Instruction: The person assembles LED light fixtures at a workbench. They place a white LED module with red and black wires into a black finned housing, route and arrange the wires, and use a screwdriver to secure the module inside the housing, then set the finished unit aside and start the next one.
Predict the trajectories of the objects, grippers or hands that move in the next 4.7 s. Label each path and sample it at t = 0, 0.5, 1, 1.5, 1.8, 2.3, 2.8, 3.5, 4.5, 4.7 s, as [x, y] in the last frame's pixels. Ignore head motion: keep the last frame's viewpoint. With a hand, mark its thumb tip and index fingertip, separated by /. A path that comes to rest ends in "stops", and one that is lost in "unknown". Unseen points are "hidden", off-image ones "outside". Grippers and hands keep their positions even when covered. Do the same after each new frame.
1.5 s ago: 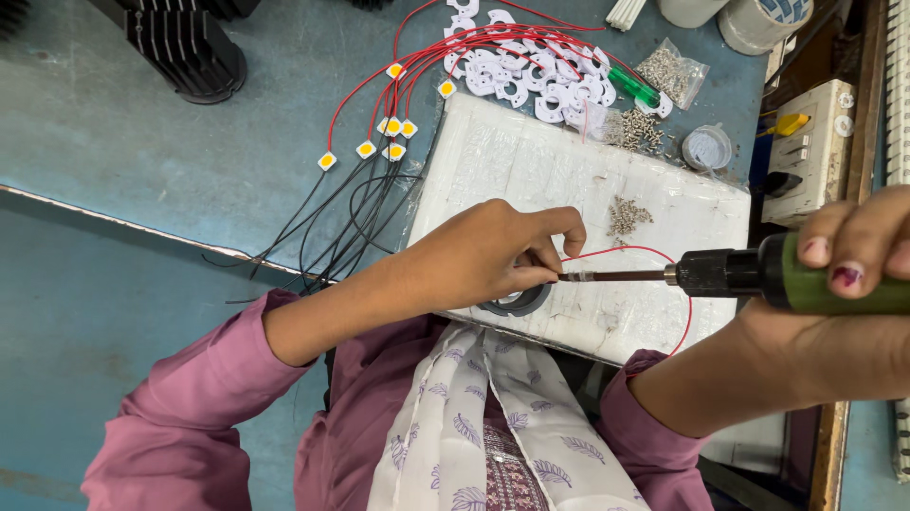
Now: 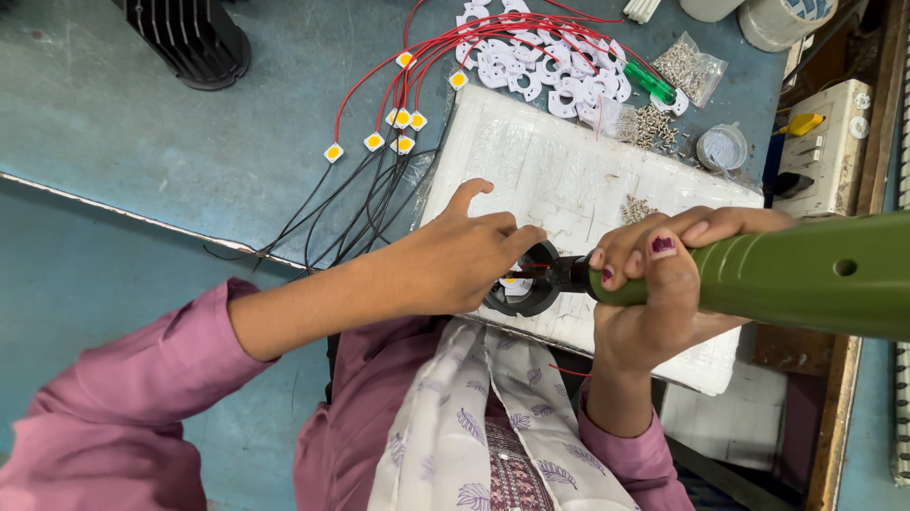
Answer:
green electric screwdriver: [739, 270] [728, 277] [721, 268] [717, 250] [716, 232] [714, 234] [713, 240] [691, 230] [802, 241] [785, 239]
left hand: [486, 270]/[538, 233] [477, 358]/[439, 289] [516, 319]/[502, 235] [520, 319]/[515, 229] [507, 341]/[490, 290] [518, 333]/[507, 285] [516, 331]/[509, 282] [504, 303]/[506, 274] [503, 329]/[457, 261] [519, 321]/[472, 225]
right hand: [669, 232]/[714, 229] [637, 231]/[685, 237] [630, 227]/[677, 226] [618, 214]/[662, 216] [614, 203]/[657, 205] [613, 206]/[653, 207] [612, 210]/[659, 210] [596, 209]/[632, 212] [717, 205]/[745, 212] [707, 204]/[735, 211]

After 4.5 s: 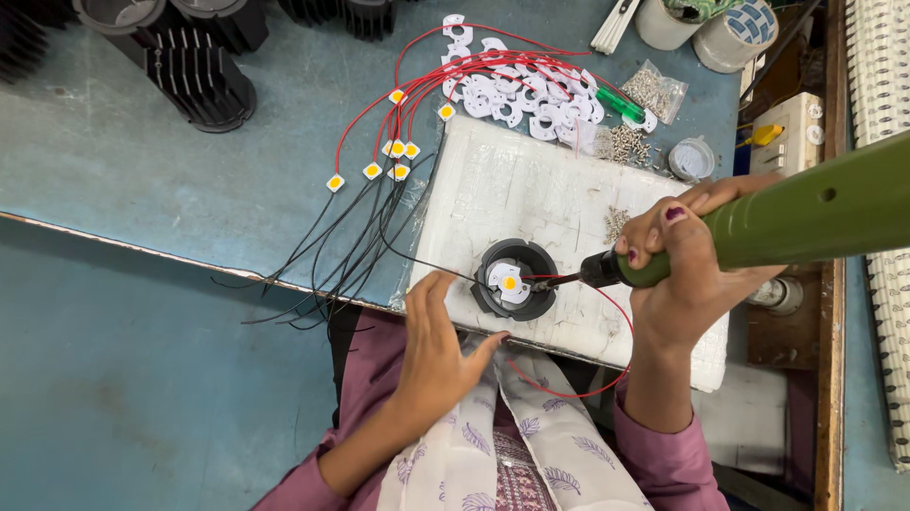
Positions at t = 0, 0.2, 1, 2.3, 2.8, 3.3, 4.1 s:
green electric screwdriver: [754, 230] [730, 224] [681, 237] hidden hidden hidden [908, 219]
black finned housing with wired LED: [513, 280] [514, 282] [521, 292] [511, 277] [492, 278] stops
left hand: [503, 339]/[455, 277] [517, 330]/[466, 242] [518, 341]/[497, 261] [509, 316]/[473, 267] [406, 260]/[392, 231] [290, 232]/[279, 225] [296, 311]/[298, 314]
right hand: [681, 206]/[707, 211] [673, 206]/[698, 210] [687, 267]/[713, 246] unknown

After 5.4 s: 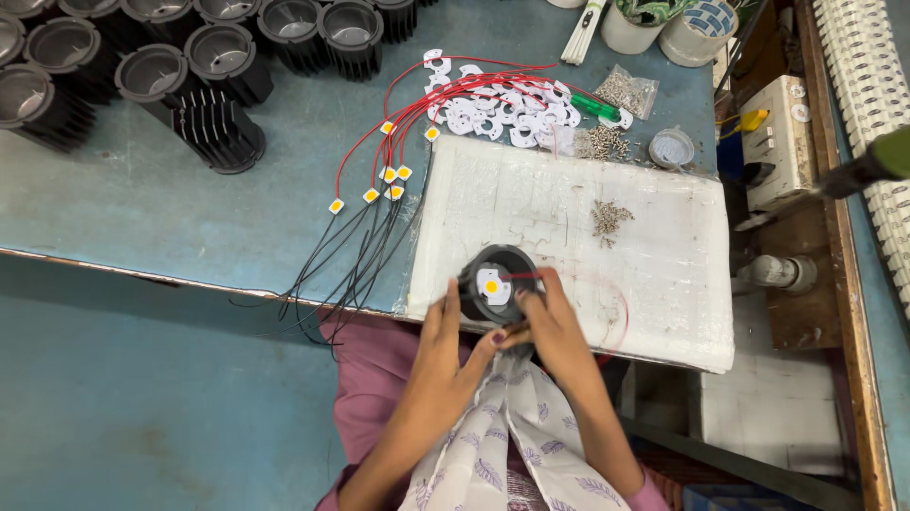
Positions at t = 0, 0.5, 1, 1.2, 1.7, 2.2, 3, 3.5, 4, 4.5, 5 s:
black finned housing with wired LED: [499, 285] [519, 301] [517, 285] [523, 272] [517, 279] [533, 291] [555, 290] [568, 323] [559, 302] [506, 274] [513, 270]
left hand: [495, 335]/[453, 278] [489, 308]/[496, 261] [480, 272]/[493, 255] [483, 260]/[498, 247] [485, 271]/[492, 243] [516, 313]/[488, 241] [495, 262]/[525, 235] [403, 131]/[411, 114] [411, 149]/[377, 115] [470, 263]/[470, 249] [476, 254]/[482, 244]
right hand: [522, 295]/[518, 275] [556, 290]/[557, 259] [710, 252]/[713, 202] [664, 345]/[654, 328] [573, 351]/[566, 338] [540, 332]/[542, 322] [558, 294]/[557, 256] [573, 312]/[549, 283] [565, 294]/[541, 277] [551, 343]/[535, 310] [668, 325]/[662, 313]

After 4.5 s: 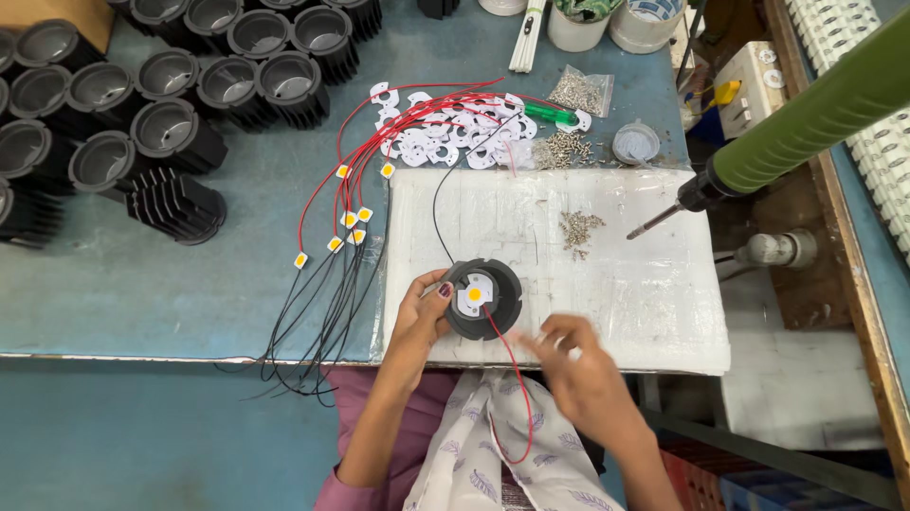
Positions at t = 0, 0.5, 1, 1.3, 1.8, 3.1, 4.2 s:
black finned housing with wired LED: [482, 298] [492, 292] [493, 290] [496, 290] [500, 302] [464, 350] [483, 346]
left hand: [449, 290]/[451, 273] [454, 279]/[461, 266] [451, 276]/[465, 269] [451, 274]/[466, 270] [467, 294]/[470, 270] [448, 340]/[461, 294] [480, 364]/[474, 286]
right hand: [543, 360]/[521, 329] [654, 331]/[647, 318] [538, 337]/[539, 329] [529, 331]/[529, 324] [521, 333]/[522, 328] [592, 224]/[560, 225] [505, 269]/[490, 263]

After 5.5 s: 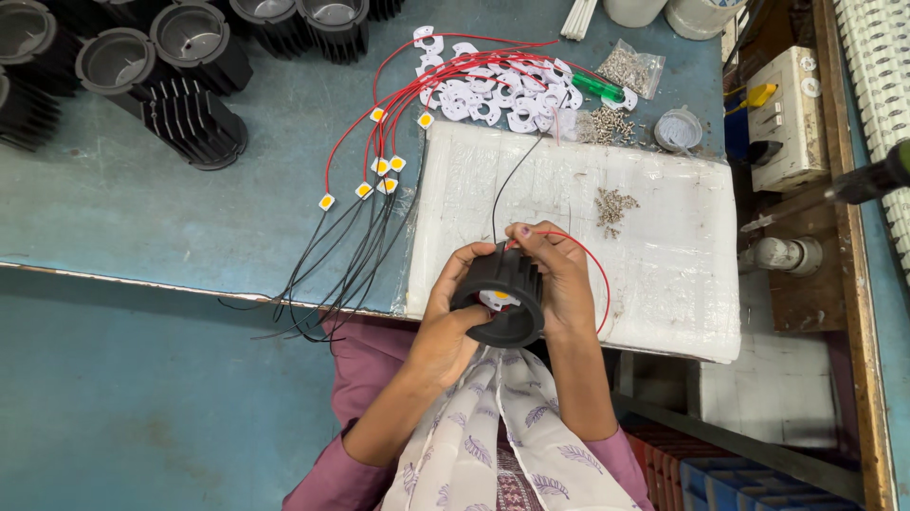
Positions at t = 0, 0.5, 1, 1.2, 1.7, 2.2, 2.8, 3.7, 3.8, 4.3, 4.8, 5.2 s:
black finned housing with wired LED: [500, 297] [498, 296] [501, 289] [505, 289] [510, 288] [514, 284] [505, 259] outside outside outside stops
empty black finned housing: [199, 45] [199, 45] [199, 45] [199, 45] [199, 45] [199, 45] [199, 45] [199, 45] [198, 21] outside [538, 239] [527, 254]
left hand: [495, 319]/[494, 248] [488, 313]/[498, 247] [479, 295]/[484, 239] [480, 292]/[490, 244] [484, 280]/[503, 240] [489, 273]/[506, 232] [488, 264]/[494, 211] [277, 57]/[223, 22] [258, 48]/[227, 28] [311, 50]/[301, 35] [568, 299]/[578, 252] outside
right hand: [523, 230]/[518, 237] [534, 225]/[530, 236] [547, 224]/[546, 237] [548, 221]/[549, 236] [554, 220]/[556, 240] [561, 213]/[555, 234] [542, 177]/[535, 173] outside outside outside [548, 233]/[545, 220] [506, 154]/[501, 134]

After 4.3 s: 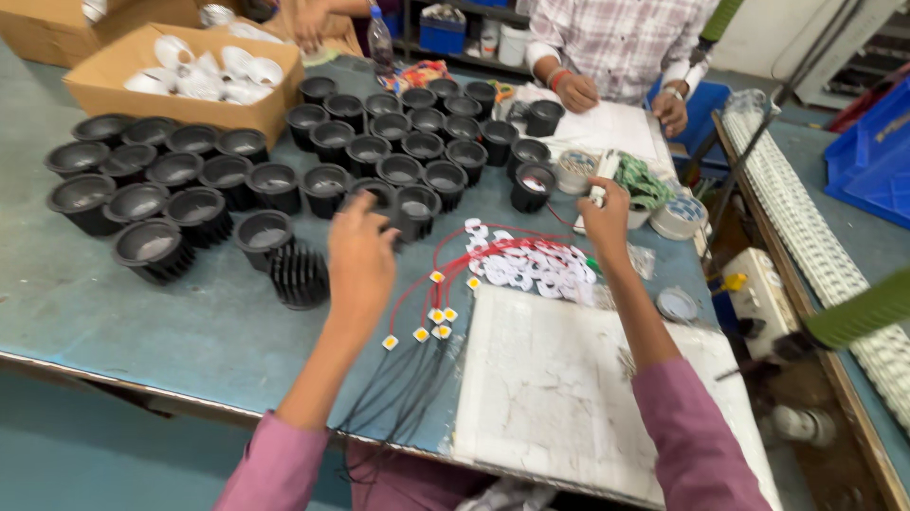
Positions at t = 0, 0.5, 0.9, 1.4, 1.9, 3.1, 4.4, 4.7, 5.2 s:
empty black finned housing: [370, 204] [567, 395] [565, 406] stops
LED chip with red and black wires: [473, 282] [473, 282] [473, 282] [470, 284] [526, 302] [649, 468] [616, 478] outside [627, 492]
left hand: [394, 237]/[389, 227] [602, 454]/[606, 408] outside outside/[398, 486] [369, 460]/[324, 400] [614, 480]/[612, 483] [602, 502]/[605, 477] outside [602, 496]/[600, 508]
right hand: [573, 191]/[581, 168] [572, 393]/[567, 380] [533, 321]/[529, 304] [469, 275]/[455, 277] [534, 302]/[527, 296] [667, 480]/[665, 453] [632, 495]/[619, 475] outside/[676, 509] [678, 342]/[676, 328]

